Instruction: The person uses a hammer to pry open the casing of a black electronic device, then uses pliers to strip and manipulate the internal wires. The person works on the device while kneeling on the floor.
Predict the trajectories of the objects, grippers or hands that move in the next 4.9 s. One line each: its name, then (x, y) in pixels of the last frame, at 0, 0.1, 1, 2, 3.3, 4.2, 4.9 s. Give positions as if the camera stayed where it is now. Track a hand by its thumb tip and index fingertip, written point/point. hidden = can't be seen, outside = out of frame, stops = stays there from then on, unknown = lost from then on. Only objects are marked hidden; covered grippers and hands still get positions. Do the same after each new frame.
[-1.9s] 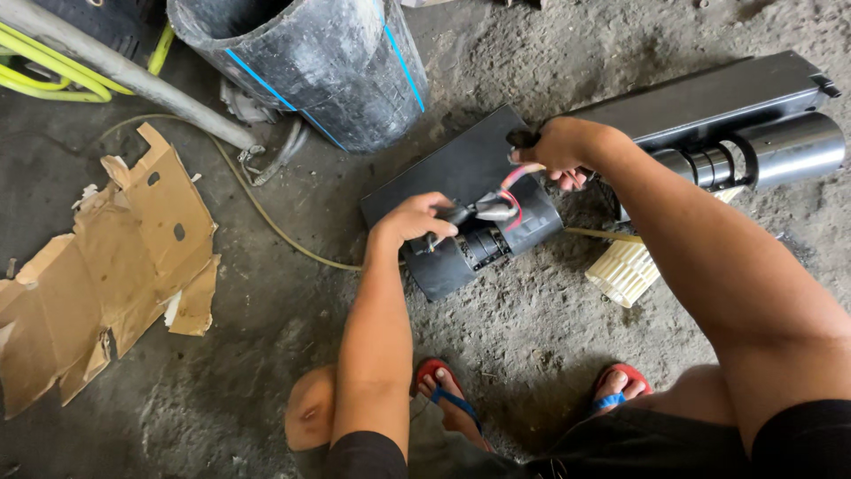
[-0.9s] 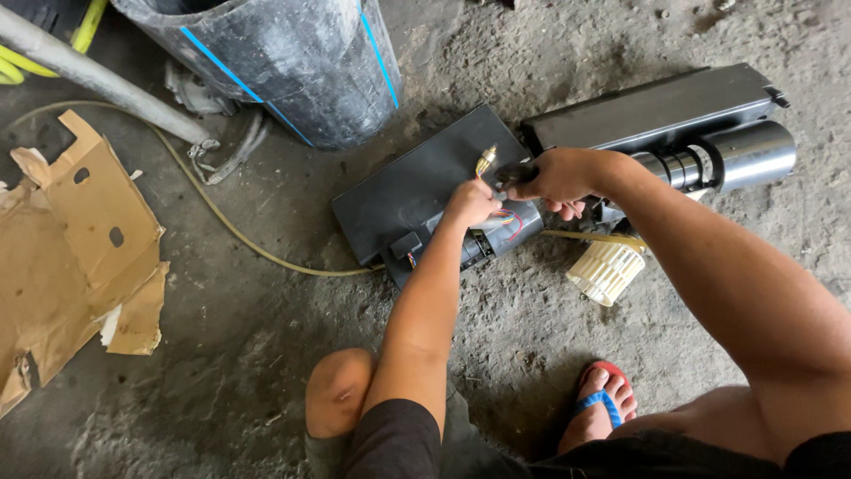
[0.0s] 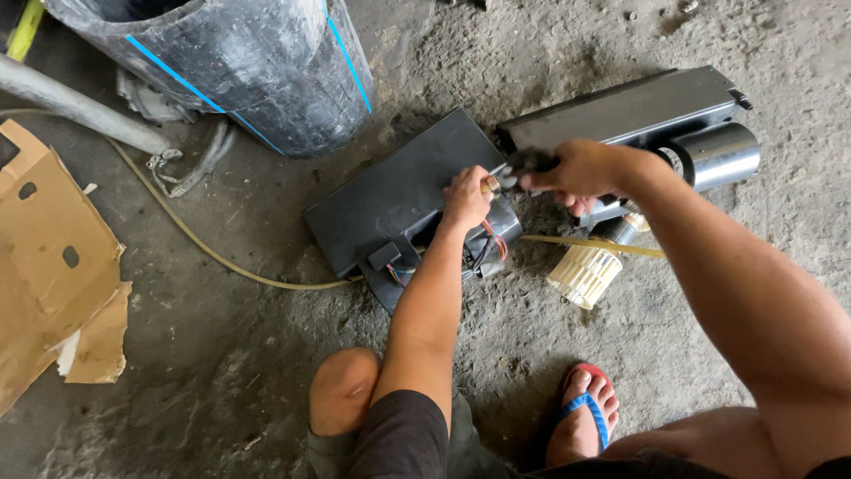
dark pliers-like hand tool: (528, 164) (538, 151) (508, 156) (483, 179) stops
colored wire bundle with connector: (493, 236) (490, 231) (472, 235) (468, 221) (461, 218) stops
left hand: (495, 187)/(490, 166) (502, 176)/(494, 164) (488, 187)/(473, 190) (436, 148)/(454, 161) (426, 146)/(448, 148) (417, 149)/(448, 153) (421, 144)/(438, 155)
right hand: (520, 188)/(540, 198) (536, 173)/(571, 190) (508, 181)/(530, 190) (481, 205)/(510, 212) (476, 201)/(508, 208) (474, 205)/(502, 206) (474, 206)/(492, 207)

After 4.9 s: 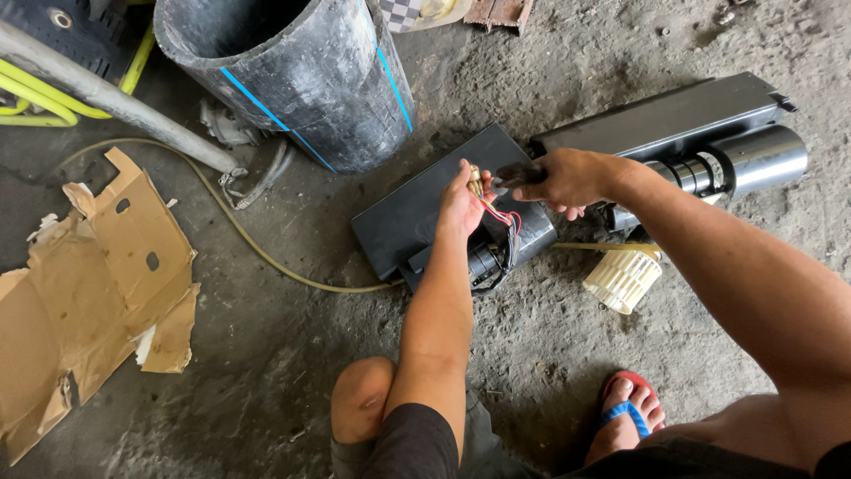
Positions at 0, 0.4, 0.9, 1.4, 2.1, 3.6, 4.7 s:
left hand: (464, 147)/(479, 158) (465, 154)/(487, 151) (483, 153)/(483, 155) (482, 153)/(484, 156) (482, 150)/(485, 156) (476, 156)/(485, 169) (466, 150)/(485, 159)

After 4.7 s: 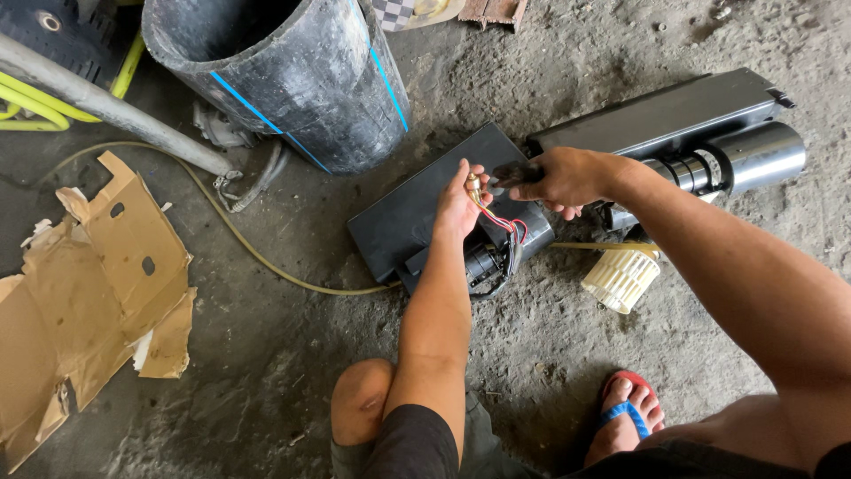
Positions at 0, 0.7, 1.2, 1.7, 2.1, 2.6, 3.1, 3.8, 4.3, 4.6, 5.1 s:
dark pliers-like hand tool: (515, 174) (519, 172) (521, 170) (520, 171) (519, 171) (505, 190) (531, 187) (530, 201) (526, 187) (512, 208) (502, 210)
colored wire bundle with connector: (500, 221) (502, 222) (503, 222) (503, 222) (502, 222) (502, 225) (509, 243) (510, 252) (508, 257) stops
left hand: (463, 152)/(483, 161) (479, 158)/(488, 159) (482, 158)/(490, 160) (481, 158)/(491, 159) (480, 159)/(491, 155) (468, 155)/(479, 162) (488, 183)/(491, 197) (495, 194)/(495, 211) (490, 210)/(493, 221) (492, 210)/(492, 225) (495, 195)/(508, 211)
right hand: (511, 200)/(535, 204) (516, 197)/(532, 199) (516, 195)/(536, 198) (517, 195)/(537, 198) (516, 196)/(535, 199) (507, 213)/(535, 222) (523, 206)/(558, 214) (523, 221)/(552, 223) (519, 205)/(547, 214) (506, 228)/(537, 232) (500, 231)/(512, 243)

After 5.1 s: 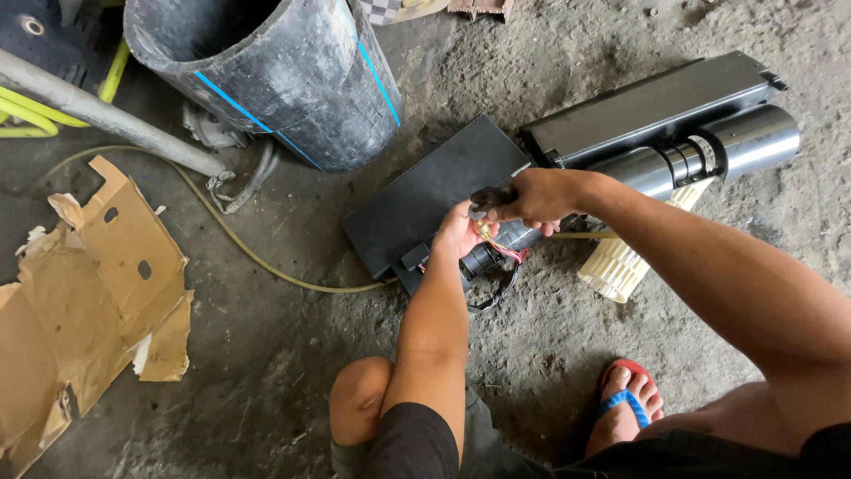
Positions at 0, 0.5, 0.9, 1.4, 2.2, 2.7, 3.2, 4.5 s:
dark pliers-like hand tool: (492, 198) (491, 194) (515, 177) (531, 187) (539, 197) (532, 196) (538, 178) (499, 203)
left hand: (486, 184)/(499, 200) (495, 192)/(504, 203) (498, 183)/(502, 195) (497, 186)/(499, 189) (496, 186)/(499, 189) (496, 189)/(497, 191) (496, 188)/(499, 192) (475, 208)/(480, 218)
right hand: (490, 219)/(503, 231) (489, 216)/(504, 227) (510, 198)/(527, 199) (524, 205)/(553, 209) (530, 218)/(573, 224) (523, 216)/(553, 221) (529, 200)/(567, 209) (496, 222)/(534, 227)

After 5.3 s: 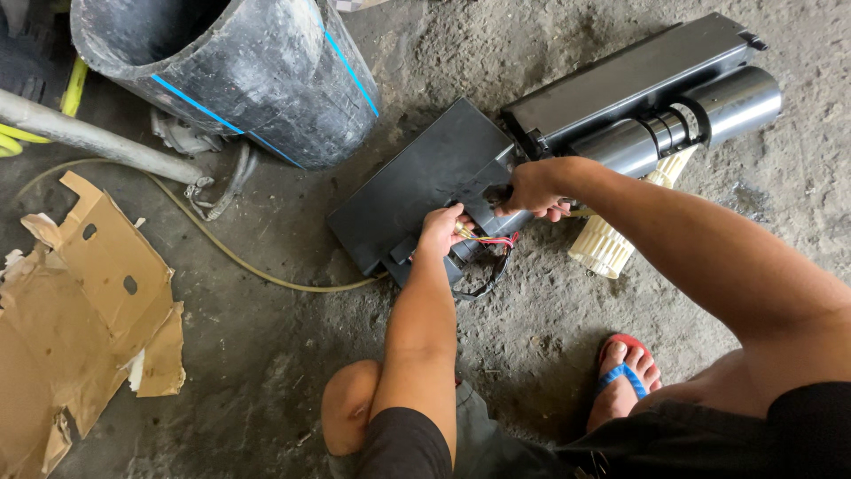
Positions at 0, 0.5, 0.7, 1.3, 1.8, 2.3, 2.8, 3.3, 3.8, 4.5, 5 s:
dark pliers-like hand tool: (497, 194) (519, 193) (518, 192) (484, 192) (467, 185) (452, 192) (448, 202) (454, 204) (453, 201) (471, 218) (470, 249)
colored wire bundle with connector: (495, 239) (498, 243) (499, 244) (497, 243) (494, 241) (490, 238) (491, 239) (493, 237) (493, 236) (494, 240) (468, 232)
left hand: (467, 196)/(471, 204) (468, 198)/(472, 204) (467, 198)/(471, 205) (442, 187)/(467, 200) (434, 188)/(465, 198) (427, 188)/(464, 198) (425, 191)/(461, 201) (426, 192)/(459, 206) (428, 191)/(458, 201) (457, 201)/(465, 203) (457, 200)/(467, 205)
right hand: (496, 219)/(537, 217) (515, 216)/(551, 216) (516, 216)/(549, 216) (484, 211)/(506, 207) (462, 201)/(498, 207) (452, 210)/(478, 209) (445, 221)/(471, 226) (451, 226)/(481, 222) (451, 223)/(481, 222) (473, 243)/(505, 237) (469, 270)/(502, 260)

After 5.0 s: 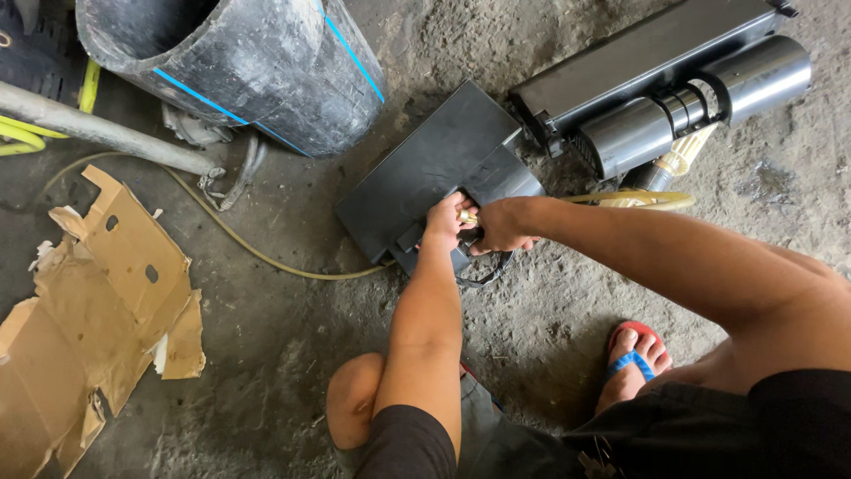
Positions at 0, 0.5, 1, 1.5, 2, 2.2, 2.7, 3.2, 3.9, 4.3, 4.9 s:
dark pliers-like hand tool: (472, 236) (485, 224) (479, 234) (472, 240) (475, 183) (473, 179) (464, 192) (456, 207) (448, 207) (450, 216) (440, 189)
colored wire bundle with connector: (471, 218) (472, 218) (475, 220) (471, 220) (501, 227) (502, 227) (499, 227) (509, 228) stops
left hand: (462, 185)/(473, 190) (463, 187)/(472, 190) (464, 185)/(474, 188) (463, 186)/(474, 189) (460, 184)/(469, 193) (465, 181)/(473, 189) (446, 179)/(455, 190) (446, 180)/(460, 192) (444, 261)/(445, 238) (439, 238)/(436, 225) (434, 229)/(435, 225)
right hand: (472, 257)/(505, 246) (487, 243)/(521, 239) (479, 254)/(516, 245) (472, 260)/(507, 251) (475, 203)/(500, 202) (473, 197)/(494, 197) (464, 210)/(498, 208) (453, 232)/(479, 226) (451, 227)/(488, 222) (456, 241)/(485, 231) (439, 213)/(483, 209)

